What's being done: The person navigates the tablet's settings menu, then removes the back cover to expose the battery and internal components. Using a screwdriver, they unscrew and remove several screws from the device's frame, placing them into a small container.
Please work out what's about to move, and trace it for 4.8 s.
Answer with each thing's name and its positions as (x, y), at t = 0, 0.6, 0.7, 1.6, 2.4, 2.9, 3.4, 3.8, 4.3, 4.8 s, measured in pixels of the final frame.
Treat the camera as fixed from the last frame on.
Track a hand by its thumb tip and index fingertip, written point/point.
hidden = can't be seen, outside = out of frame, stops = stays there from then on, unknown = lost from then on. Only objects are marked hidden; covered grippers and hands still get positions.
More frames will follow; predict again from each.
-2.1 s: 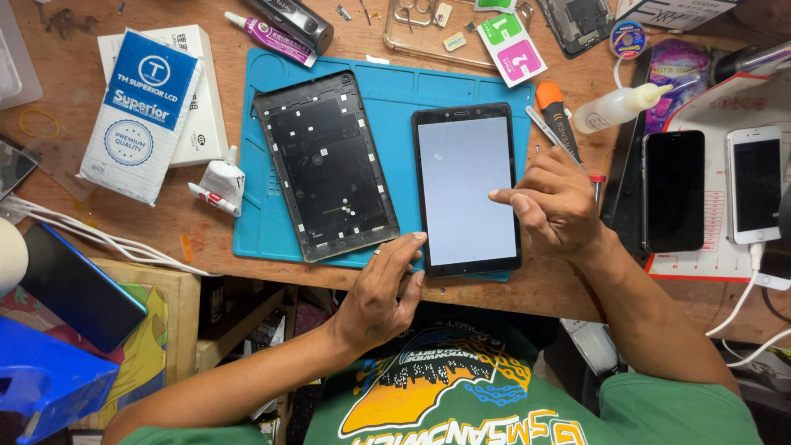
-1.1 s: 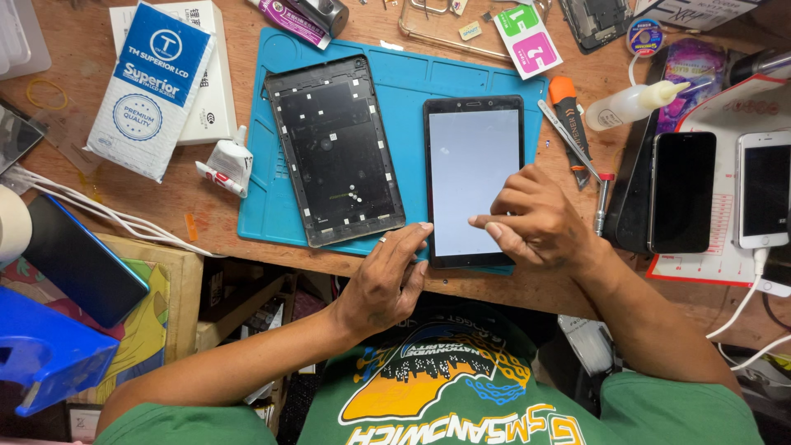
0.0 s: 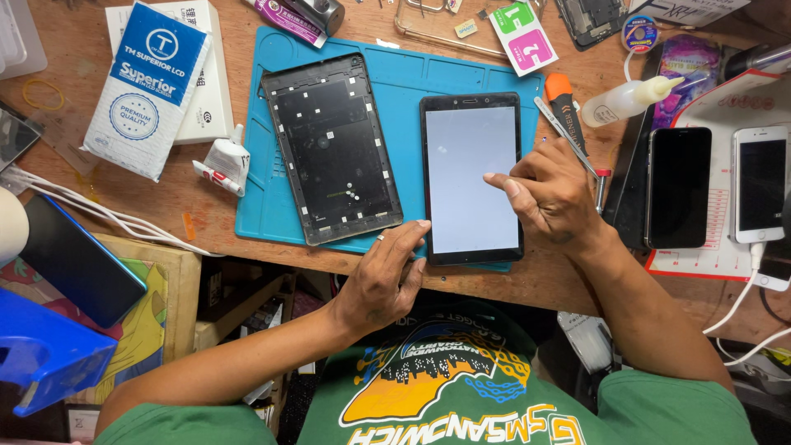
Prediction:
right hand: (506, 182)/(489, 178) (517, 169)/(498, 162) (518, 174)/(496, 163) (490, 184)/(470, 180) (479, 222)/(463, 213) (485, 203)/(470, 199) (495, 206)/(474, 197) (491, 201)/(478, 176) (495, 212)/(474, 165) (496, 195)/(480, 151)

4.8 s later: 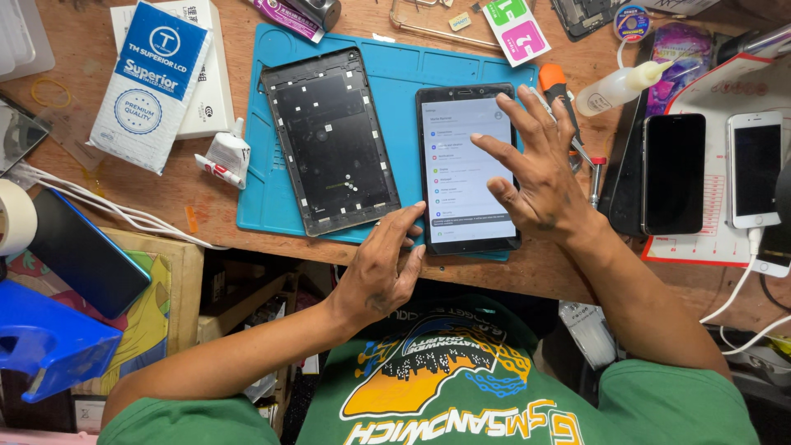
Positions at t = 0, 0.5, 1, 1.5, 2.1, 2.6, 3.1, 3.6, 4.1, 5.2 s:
right hand: (489, 183)/(474, 142) (495, 186)/(471, 135) (506, 176)/(481, 126) (517, 157)/(503, 115) (505, 176)/(480, 144) (486, 193)/(467, 148) (479, 196)/(464, 151) (506, 176)/(484, 131) (513, 172)/(487, 134) (496, 165)/(472, 159)

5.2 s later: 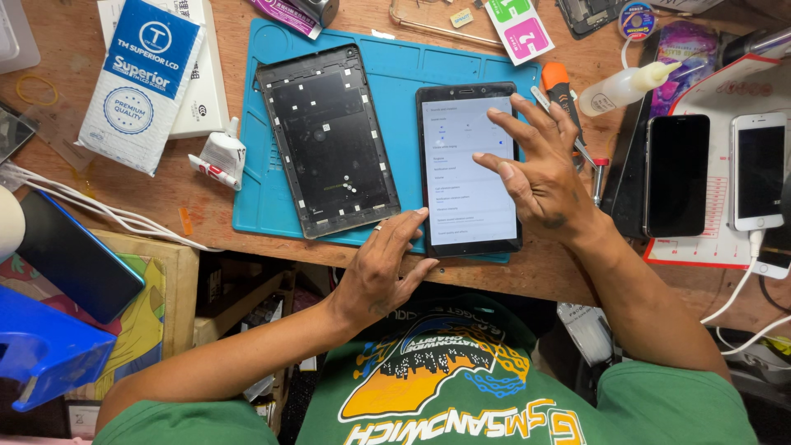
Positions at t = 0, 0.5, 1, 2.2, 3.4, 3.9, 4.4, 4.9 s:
right hand: (502, 168)/(477, 161) (524, 151)/(498, 139) (523, 157)/(503, 156) (511, 164)/(492, 157) (491, 188)/(471, 163) (518, 165)/(501, 132) (482, 186)/(474, 156) (529, 149)/(525, 127)

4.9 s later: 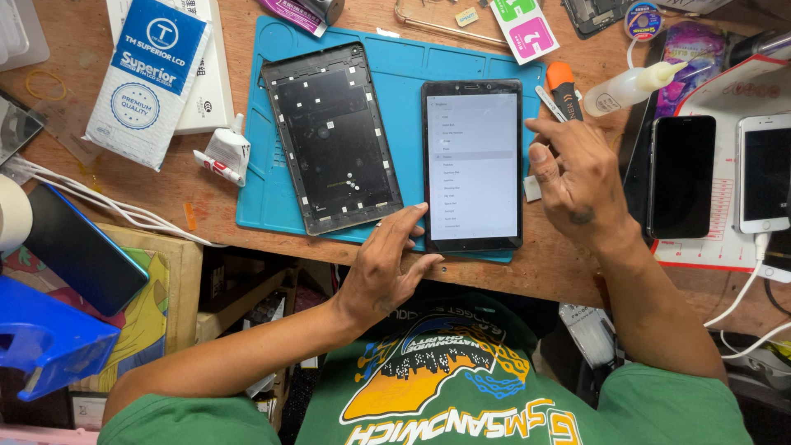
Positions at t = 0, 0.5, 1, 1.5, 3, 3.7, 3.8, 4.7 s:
black tablet without back cover: (472, 166) (477, 166) (488, 164) (492, 146) (526, 115) (520, 130) (520, 134) (534, 137)
left hand: (439, 261)/(424, 203) (457, 248)/(420, 198) (434, 207)/(430, 181) (450, 196)/(448, 164) (499, 234)/(498, 209) (511, 248)/(450, 173) (520, 249)/(487, 188) (493, 228)/(497, 221)
right hand: (533, 147)/(529, 125) (544, 169)/(549, 119) (576, 148)/(552, 111) (585, 134)/(539, 123) (600, 131)/(554, 127) (597, 135)/(552, 126) (594, 136)/(551, 123) (611, 138)/(558, 127)

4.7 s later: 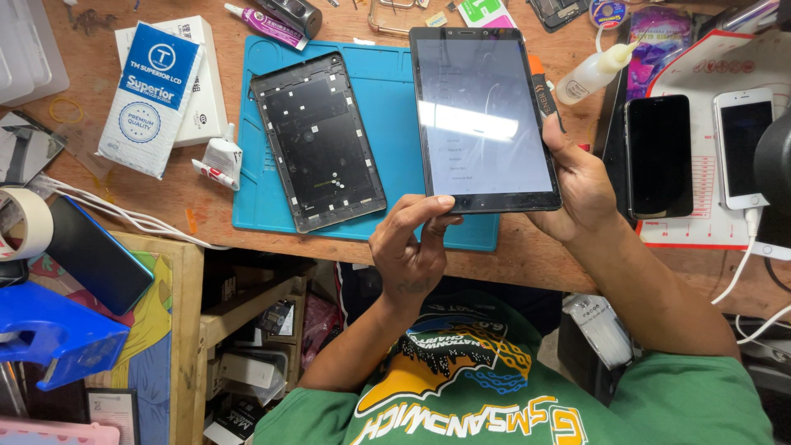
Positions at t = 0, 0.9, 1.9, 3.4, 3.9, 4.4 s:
black tablet without back cover: (482, 121) (487, 109) (492, 107) (463, 152) (363, 180) (386, 196)
small metal SIM ejector pin: hidden hidden hidden hidden (457, 193) (477, 167)
left hand: (450, 208)/(447, 197) (519, 211)/(509, 192) (459, 201)/(454, 189) (493, 221)/(421, 126) (331, 249)/(380, 166) (349, 253)/(413, 181)
right hand: (560, 117)/(510, 112) (563, 121)/(512, 116) (568, 119)/(518, 117) (507, 237)/(479, 156) (476, 183)/(469, 160) (482, 164)/(487, 150)

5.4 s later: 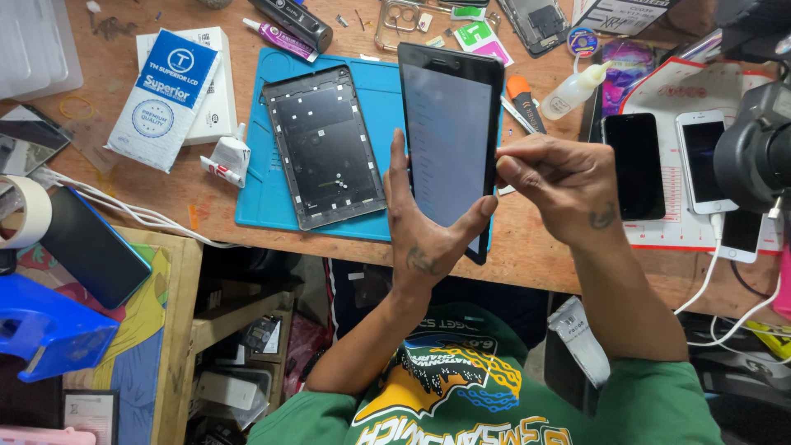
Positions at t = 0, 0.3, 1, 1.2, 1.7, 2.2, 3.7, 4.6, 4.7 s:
black tablet without back cover: (450, 146) (455, 145) (458, 148) (462, 148) (461, 144) (460, 144) (411, 160) (445, 163) (444, 165)
small metal SIM ejector pin: hidden hidden hidden hidden hidden hidden (490, 157) (499, 126) (499, 126)
silver screwdriver with red cap: (570, 162) (570, 162) (570, 162) (570, 162) (570, 162) (570, 162) (570, 162) (573, 190) (572, 192)
left hand: (496, 205)/(394, 136) (502, 205)/(399, 133) (499, 211)/(402, 139) (501, 212)/(404, 138) (503, 207)/(399, 136) (504, 205)/(399, 134) (401, 179)/(407, 174) (434, 179)/(430, 171) (434, 182)/(426, 169)
right hand: (506, 162)/(500, 154) (511, 162)/(507, 159) (514, 166)/(507, 159) (514, 167)/(507, 162) (520, 167)/(510, 156) (519, 170)/(508, 156) (494, 166)/(496, 153) (568, 130)/(564, 120) (569, 142)/(574, 132)

